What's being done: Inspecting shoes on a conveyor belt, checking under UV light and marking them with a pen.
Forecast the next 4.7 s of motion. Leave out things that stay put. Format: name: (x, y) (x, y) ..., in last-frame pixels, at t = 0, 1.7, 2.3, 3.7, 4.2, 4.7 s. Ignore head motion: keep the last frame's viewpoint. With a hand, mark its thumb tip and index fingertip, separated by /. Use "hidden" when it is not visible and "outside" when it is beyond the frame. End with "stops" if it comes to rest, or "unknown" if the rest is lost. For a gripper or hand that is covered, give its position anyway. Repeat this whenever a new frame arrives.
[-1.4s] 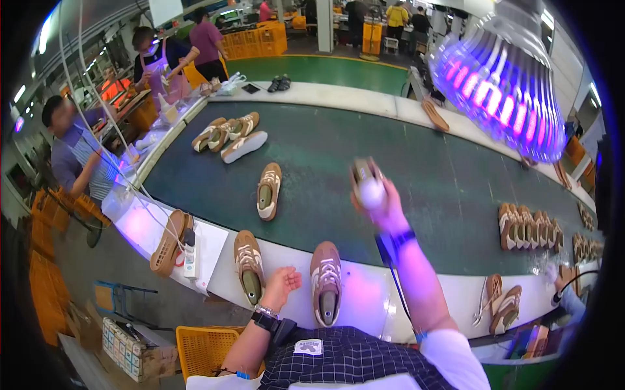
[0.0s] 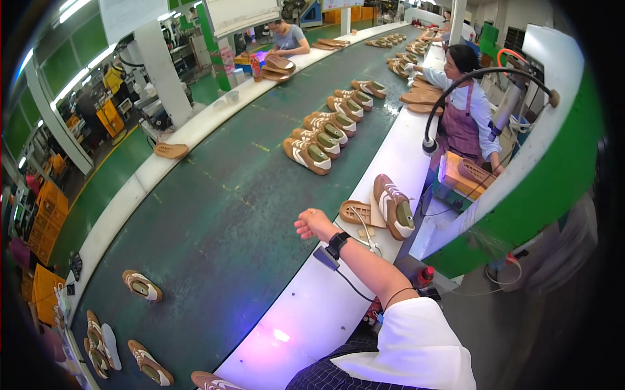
brown sneaker with white stripes: hidden (254, 292) (222, 367) (250, 381) (237, 364) (236, 382)
brown sneaker with white stripes: hidden hidden hidden (284, 206) (249, 326) (246, 365)
left hand: outside/(210, 388) (230, 364)/(204, 356) (256, 387)/(221, 385) outside outside/(239, 374) outside
right hand: (300, 216)/(299, 218) (271, 297)/(274, 303) (284, 198)/(290, 190) (290, 217)/(293, 209) (288, 331)/(263, 322) (289, 374)/(256, 353)

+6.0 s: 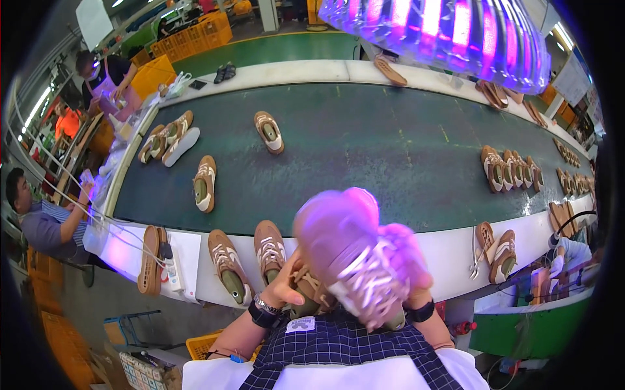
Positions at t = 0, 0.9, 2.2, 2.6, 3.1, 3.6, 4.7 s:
brown sneaker with white stripes: (312, 283) (310, 298) (287, 245) (290, 245) (286, 244) (302, 255) (312, 286)
brown sneaker with white stripes: (352, 258) (345, 268) (381, 236) (381, 240) (384, 241) (374, 248) (367, 273)
left hand: (302, 299)/(312, 244) (302, 285)/(314, 264) (280, 250)/(285, 239) (282, 248)/(287, 238) (283, 249)/(287, 239) (289, 252)/(299, 242) (246, 287)/(219, 279)
right hand: (421, 282)/(387, 229) (382, 292)/(355, 275) (381, 236)/(367, 231) (381, 239)/(367, 235) (380, 241)/(369, 239) (382, 248)/(370, 238) (380, 267)/(359, 269)

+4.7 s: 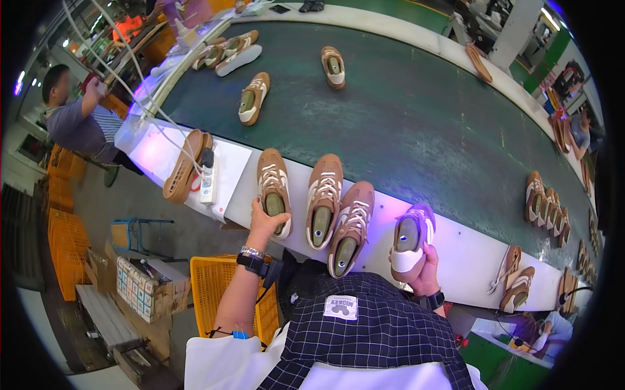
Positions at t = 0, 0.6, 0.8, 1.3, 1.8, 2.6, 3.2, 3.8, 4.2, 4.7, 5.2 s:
brown sneaker with white stripes: (273, 192) (343, 191) (372, 197) (405, 193) (378, 210) (365, 183) (370, 184) (367, 184) (385, 190) (399, 196) (405, 205)
brown sneaker with white stripes: (412, 242) (435, 225) (445, 229) (441, 221) (430, 220) (456, 218) (455, 219) (454, 223) (447, 218) (451, 237) (456, 243)
left hand: (283, 214)/(256, 198) (305, 241)/(331, 209) (328, 247)/(344, 199) (361, 244)/(370, 182) (354, 203)/(377, 204) (358, 186)/(358, 172) (364, 186)/(363, 173) (365, 188)/(365, 176) (368, 184)/(376, 178) (380, 187)/(396, 183) (385, 191)/(402, 193)
right hand: (428, 241)/(405, 235) (446, 257)/(411, 231) (455, 268)/(415, 239) (447, 249)/(420, 219) (439, 243)/(416, 220) (455, 221)/(444, 209) (452, 220)/(442, 210) (448, 224)/(439, 214) (464, 224)/(446, 209) (465, 242)/(450, 227) (471, 250)/(456, 233)

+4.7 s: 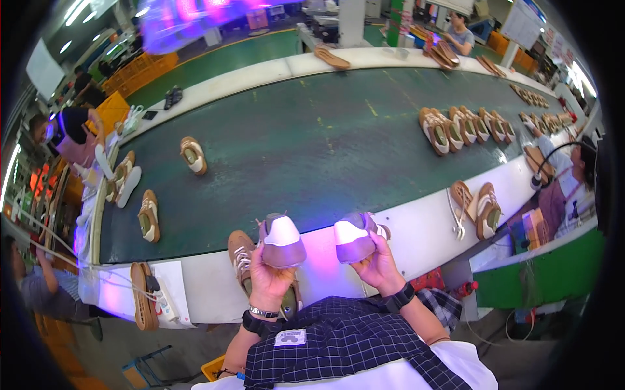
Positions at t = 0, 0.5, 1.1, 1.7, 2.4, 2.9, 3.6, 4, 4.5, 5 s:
brown sneaker with white stripes: (280, 241) (291, 244) (326, 239) stops
brown sneaker with white stripes: (358, 237) (366, 238) (374, 244) (380, 260) (417, 230) (412, 231) (397, 252) (368, 229) (347, 221) (346, 220)
thin silver marking pen: hidden hidden hidden hidden hidden hidden hidden (392, 240) (368, 232) (384, 221)
left hand: (259, 245)/(276, 231) (267, 244)/(288, 234) (307, 269)/(301, 253) (382, 283)/(387, 235) (338, 269)/(339, 246) (317, 268)/(315, 253) (395, 283)/(422, 253) (360, 251)/(358, 204) (347, 238)/(341, 193) (354, 245)/(332, 207)
right hand: (374, 232)/(353, 229) (386, 234)/(362, 229) (394, 234)/(370, 232) (393, 248)/(372, 250) (429, 251)/(436, 245) (421, 258)/(431, 243) (414, 242)/(396, 255) (371, 252)/(381, 211) (347, 242)/(354, 203) (363, 230)/(361, 204)

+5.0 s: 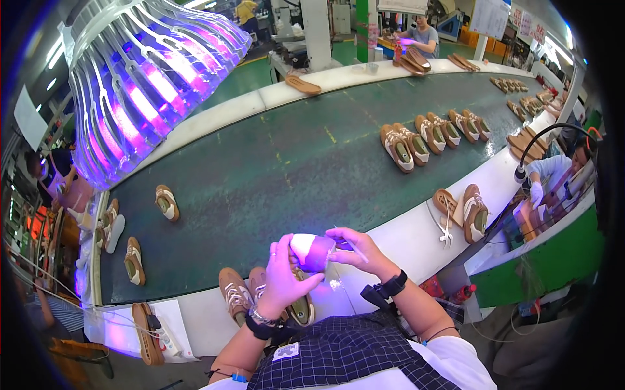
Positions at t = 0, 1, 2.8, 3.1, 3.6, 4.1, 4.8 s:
brown sneaker with white stripes: (312, 252) (320, 283) (319, 276) (318, 273) (317, 270) (316, 268) (314, 266)
left hand: (322, 276)/(296, 241) (324, 300)/(316, 270) (325, 292)/(318, 262) (324, 290)/(316, 259) (323, 287)/(314, 256) (322, 285)/(313, 255) (321, 282)/(313, 253)
right hand: (331, 259)/(329, 233) (337, 251)/(334, 253) (335, 253)/(334, 250) (335, 250)/(333, 250) (334, 251)/(334, 249) (334, 252)/(334, 250) (336, 256)/(334, 255)

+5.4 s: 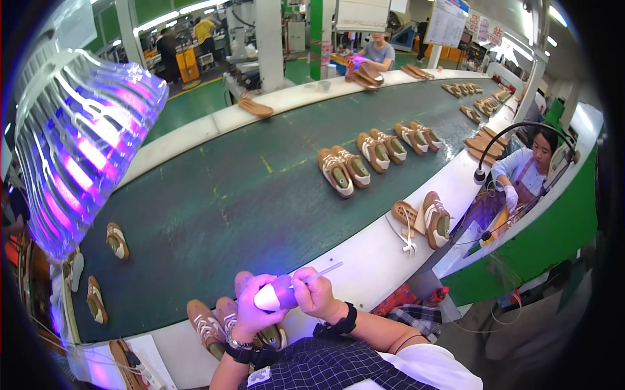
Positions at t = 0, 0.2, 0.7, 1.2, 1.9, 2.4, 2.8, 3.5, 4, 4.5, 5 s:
brown sneaker with white stripes: (275, 293) (275, 293) (274, 288) (274, 290) (273, 288) (276, 285) (278, 286) (265, 283) (270, 280) (270, 280) hidden
thin silver marking pen: (317, 275) (317, 275) (315, 271) (315, 273) (314, 272) (319, 267) (336, 280) (296, 306) (313, 258) stops
left hand: (287, 309)/(273, 281) (287, 308)/(273, 280) (284, 304)/(271, 275) (284, 305)/(272, 277) (284, 305)/(271, 276) (285, 302)/(274, 272) (287, 302)/(275, 272) (280, 295)/(267, 267) stops
right hand: (295, 282)/(293, 279) (295, 282)/(293, 279) (293, 277)/(291, 274) (294, 278)/(292, 274) (293, 277)/(292, 275) (295, 273)/(296, 271) (316, 266)/(313, 256) (274, 290)/(264, 279) (290, 265)/(287, 264) stops

